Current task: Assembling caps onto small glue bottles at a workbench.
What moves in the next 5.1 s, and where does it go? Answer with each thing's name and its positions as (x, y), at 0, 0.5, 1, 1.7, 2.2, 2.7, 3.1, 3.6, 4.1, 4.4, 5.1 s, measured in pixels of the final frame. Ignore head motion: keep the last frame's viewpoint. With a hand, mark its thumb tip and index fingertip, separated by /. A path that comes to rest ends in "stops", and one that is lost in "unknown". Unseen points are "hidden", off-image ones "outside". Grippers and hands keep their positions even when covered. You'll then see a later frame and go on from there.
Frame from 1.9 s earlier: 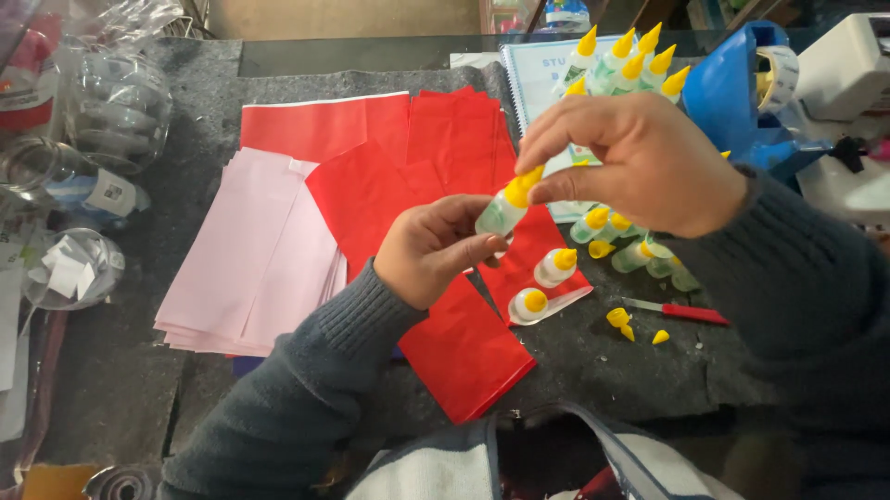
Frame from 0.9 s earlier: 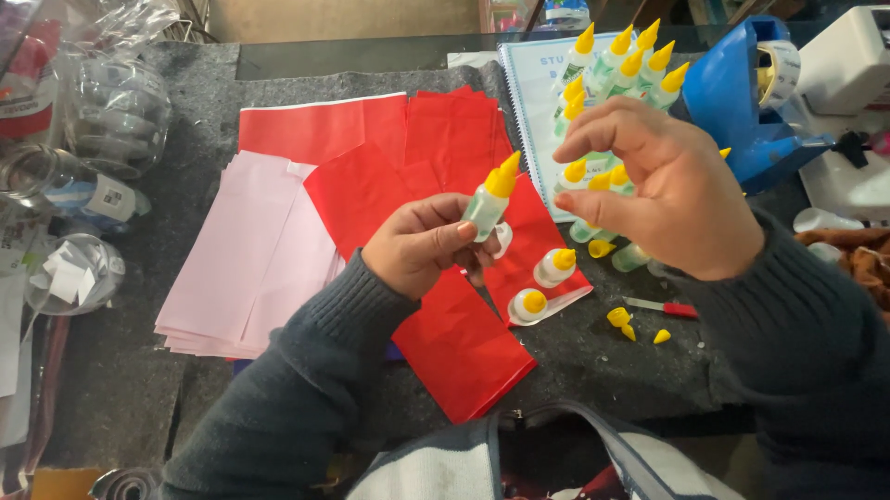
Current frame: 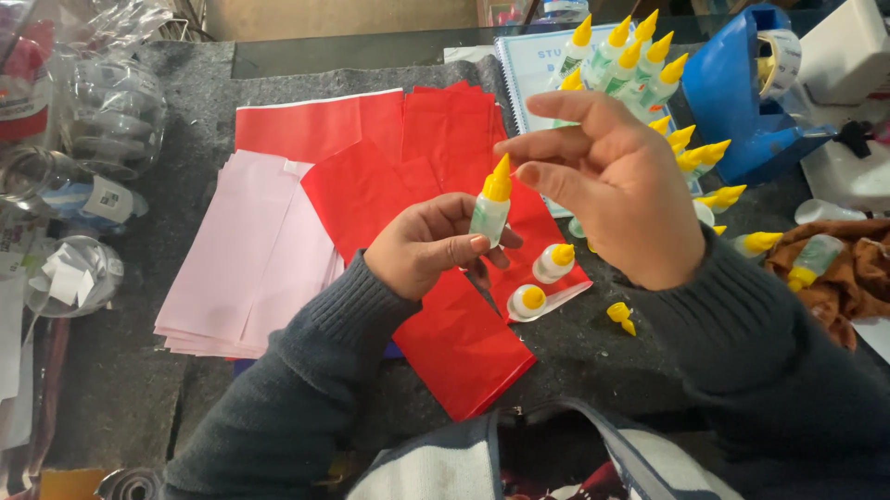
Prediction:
small glue bottle with yellow cap: (492, 204) (496, 227) (502, 229) (471, 149) (544, 88) (550, 93) stops
uncapped small glue bottle: (498, 232) (498, 232) (498, 232) (498, 232) (498, 232) (498, 232) (498, 232) (513, 224) (517, 232) (518, 236) (519, 245)
left hand: (481, 239)/(500, 216) (492, 255)/(502, 224) (496, 258)/(506, 230) (480, 180)/(481, 154) (547, 109)/(537, 86) (504, 91)/(520, 80) (490, 252)/(496, 202) (511, 248)/(512, 203) (516, 256)/(512, 214) (519, 258)/(516, 218) (523, 267)/(519, 227)
right hand: (534, 166)/(534, 107) (511, 207)/(525, 148) (513, 223)/(525, 140) (797, 115)/(815, 65) (730, 160)/(725, 114) (687, 179)/(672, 137) (640, 207)/(616, 176) (589, 245)/(566, 200) (571, 244)/(547, 203) (570, 250)/(545, 202) (611, 247)/(585, 219)

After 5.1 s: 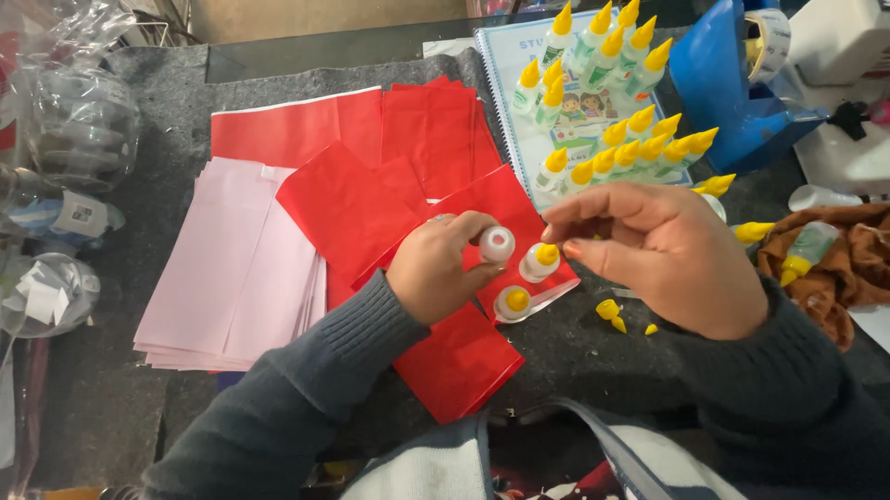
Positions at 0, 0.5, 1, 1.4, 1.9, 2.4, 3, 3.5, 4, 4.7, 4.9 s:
small glue bottle with green label: (726, 240) (726, 240) (726, 240) (726, 240) (726, 240) (726, 240) (771, 228) (717, 255) (504, 285) (484, 260) (477, 252)
yellow nozzle screw cap: (747, 232) (747, 232) (747, 232) (747, 232) (747, 232) (747, 232) (817, 220) (766, 241) (509, 265) (479, 235) (469, 223)
small yellow cone tip cap: (765, 228) (765, 228) (765, 228) (765, 228) (765, 228) (765, 228) (852, 215) (814, 232) (519, 241) (475, 217) (461, 205)
left hand: (499, 269)/(493, 228) (489, 262)/(487, 228) (490, 263)/(489, 227) (493, 264)/(488, 228) (496, 262)/(488, 227) (489, 283)/(481, 238) (486, 278)/(480, 239) (467, 253)/(458, 253) (506, 332)/(494, 268) (481, 291)/(489, 256) (472, 282)/(484, 243)
right hand: (579, 247)/(553, 219) (652, 212)/(657, 231) (774, 212)/(806, 236) (824, 230)/(824, 236) (748, 299)/(769, 297) (776, 254)/(802, 238) (831, 225)/(826, 212) (794, 236)/(779, 224) (510, 252)/(535, 253) (538, 227)/(554, 248) (523, 245)/(524, 237)

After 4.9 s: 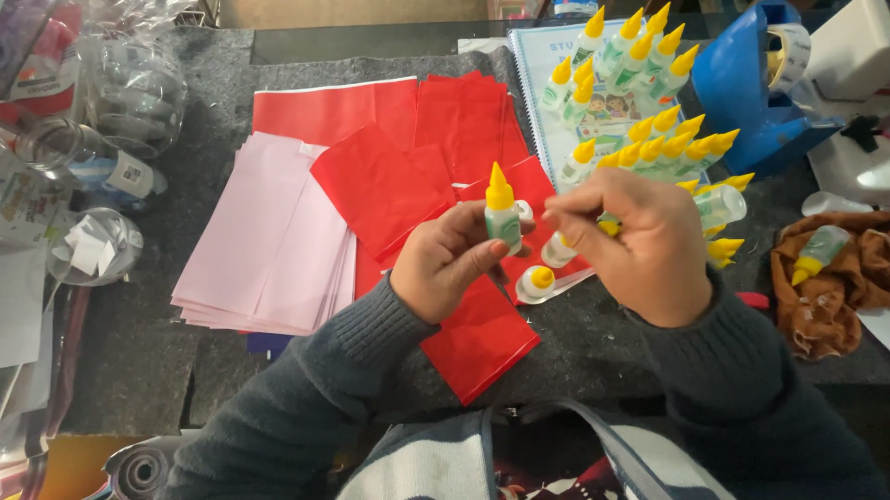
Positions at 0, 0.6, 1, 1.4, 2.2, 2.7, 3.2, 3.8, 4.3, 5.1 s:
small glue bottle with green label: (502, 226) (496, 232) (493, 238) (496, 241) (506, 261) (512, 273) (513, 272) (511, 265) (517, 282) (526, 279)
yellow nozzle screw cap: (499, 194) (504, 214) (512, 229) (524, 229) (540, 242) (540, 265) (539, 259) (567, 242) (576, 236) (546, 243)
small yellow cone tip cap: (496, 174) (510, 199) (528, 222) (543, 222) (556, 235) (560, 254) hidden hidden hidden (570, 241)
left hand: (502, 248)/(514, 213) (503, 251)/(503, 212) (509, 255)/(499, 226) (512, 258)/(497, 224) (526, 285)/(522, 244) (511, 289)/(530, 276) (509, 277)/(526, 274) (510, 293)/(525, 255) (521, 309)/(547, 243) (524, 309)/(536, 247)
right hand: (560, 207)/(561, 201) (517, 261)/(527, 219) (531, 242)/(525, 208) (529, 236)/(538, 220) (520, 243)/(559, 257) (548, 291)/(526, 252) (554, 274)/(540, 257) (581, 257)/(586, 232) (589, 250)/(595, 230) (556, 257)/(554, 238)

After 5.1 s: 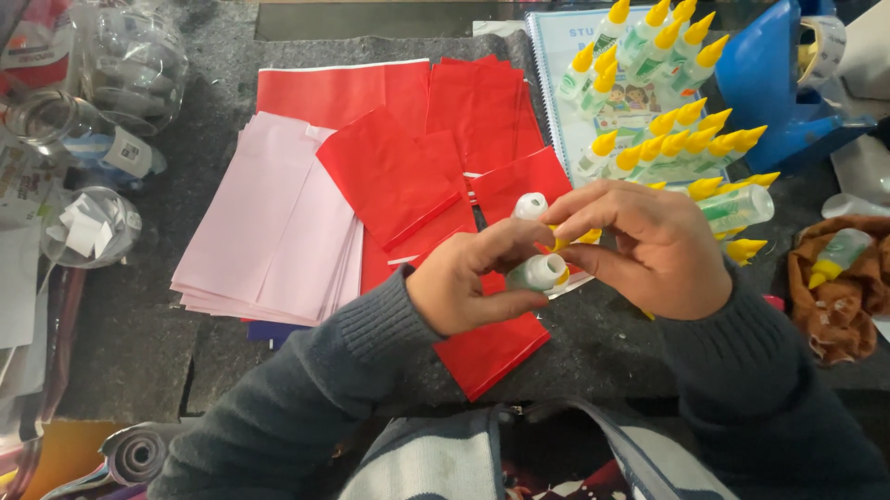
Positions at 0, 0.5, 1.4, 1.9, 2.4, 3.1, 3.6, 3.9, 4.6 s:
small glue bottle with green label: (538, 274) (531, 281) (487, 248) (485, 249) (482, 256) (485, 274) (489, 303) (493, 333) (479, 273)
yellow nozzle screw cap: (562, 237) (587, 230) (544, 241) (523, 252) (526, 255) (532, 266) (530, 295) (528, 327) (522, 271)
small yellow cone tip cap: (588, 236) (586, 236) (581, 236) hidden hidden (553, 262) (551, 265) stops
left hand: (536, 305)/(552, 241) (536, 315)/(567, 245) (532, 274)/(536, 233) (522, 269)/(533, 247) (524, 276)/(530, 242) (526, 288)/(536, 251) (537, 321)/(535, 282) (536, 346)/(527, 317) (522, 291)/(522, 257)
right hand: (573, 253)/(572, 233) (600, 247)/(608, 223) (556, 255)/(559, 222) (546, 268)/(536, 242) (544, 265)/(542, 242) (540, 269)/(542, 251) (539, 306)/(563, 298) (547, 329)/(519, 337) (559, 251)/(534, 284)

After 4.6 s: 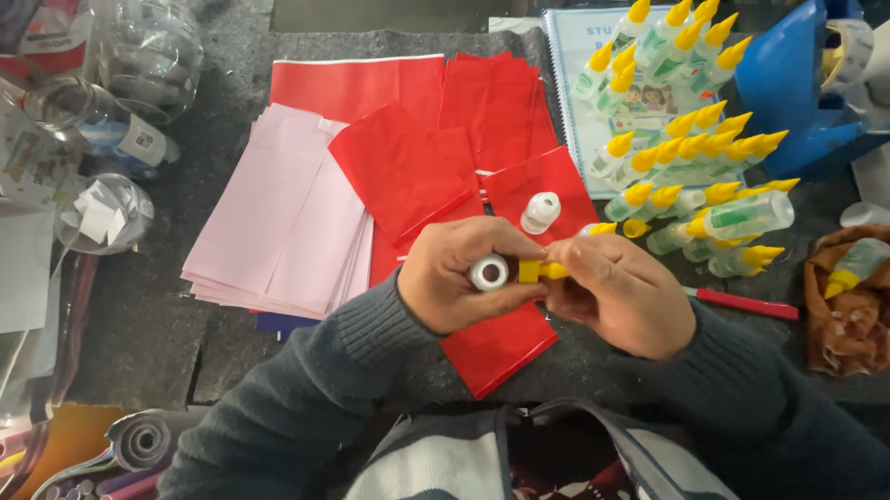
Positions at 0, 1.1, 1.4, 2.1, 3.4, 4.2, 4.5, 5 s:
small glue bottle with green label: (488, 272) (490, 214) (520, 239) hidden hidden hidden (528, 241) (528, 241)
yellow nozzle screw cap: (531, 271) (634, 184) (655, 158) (562, 245) (567, 253) hidden hidden (503, 231)
small yellow cone tip cap: (556, 269) (649, 159) (675, 143) hidden hidden hidden hidden hidden
left hand: (532, 291)/(533, 256) (504, 242)/(508, 208) (527, 258)/(540, 226) (583, 277)/(565, 216) (561, 207)/(549, 257) (566, 254)/(553, 282) (565, 257)/(554, 286) (509, 193)/(495, 238)
right hand: (570, 251)/(544, 284) (649, 197)/(634, 235) (696, 166)/(662, 189) (585, 240)/(588, 264) (547, 284)/(578, 251) (557, 296)/(565, 292) (559, 309)/(567, 301) (583, 305)/(608, 303)

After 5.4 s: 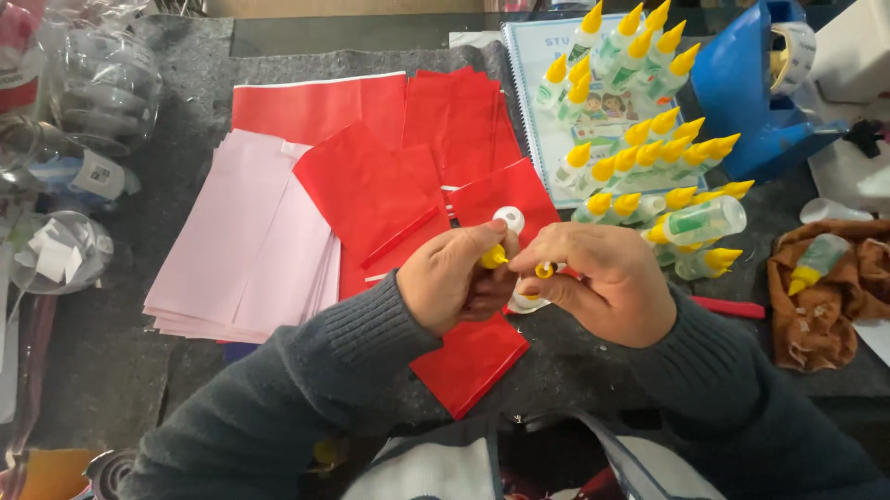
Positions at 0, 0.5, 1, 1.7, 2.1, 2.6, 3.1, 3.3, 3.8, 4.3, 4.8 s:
yellow nozzle screw cap: (494, 257) (467, 275) (471, 263) (476, 247) (503, 264) (590, 266) (567, 266) (540, 291) (531, 276) (504, 286) (491, 294)
small yellow cone tip cap: (545, 269) (546, 263) (551, 271) (550, 258) (548, 277) (611, 229) (587, 231) (564, 250) (646, 247) (581, 315) (572, 304)
left hand: (494, 224)/(504, 264) (487, 223)/(506, 239) (500, 228)/(504, 238) (472, 206)/(479, 220) (493, 224)/(510, 244) (527, 274)/(532, 255) (536, 294)/(541, 243) (534, 293)/(552, 262) (522, 278)/(527, 262) (490, 288)/(493, 272) (476, 299)/(486, 287)
right hand: (524, 290)/(526, 263) (534, 279)/(526, 269) (542, 283)/(519, 283) (535, 275)/(522, 243) (525, 276)/(533, 259) (611, 242)/(594, 249) (596, 236)/(581, 249) (563, 256)/(544, 259) (625, 244)/(613, 222) (565, 329)/(592, 325) (673, 309)/(671, 286)

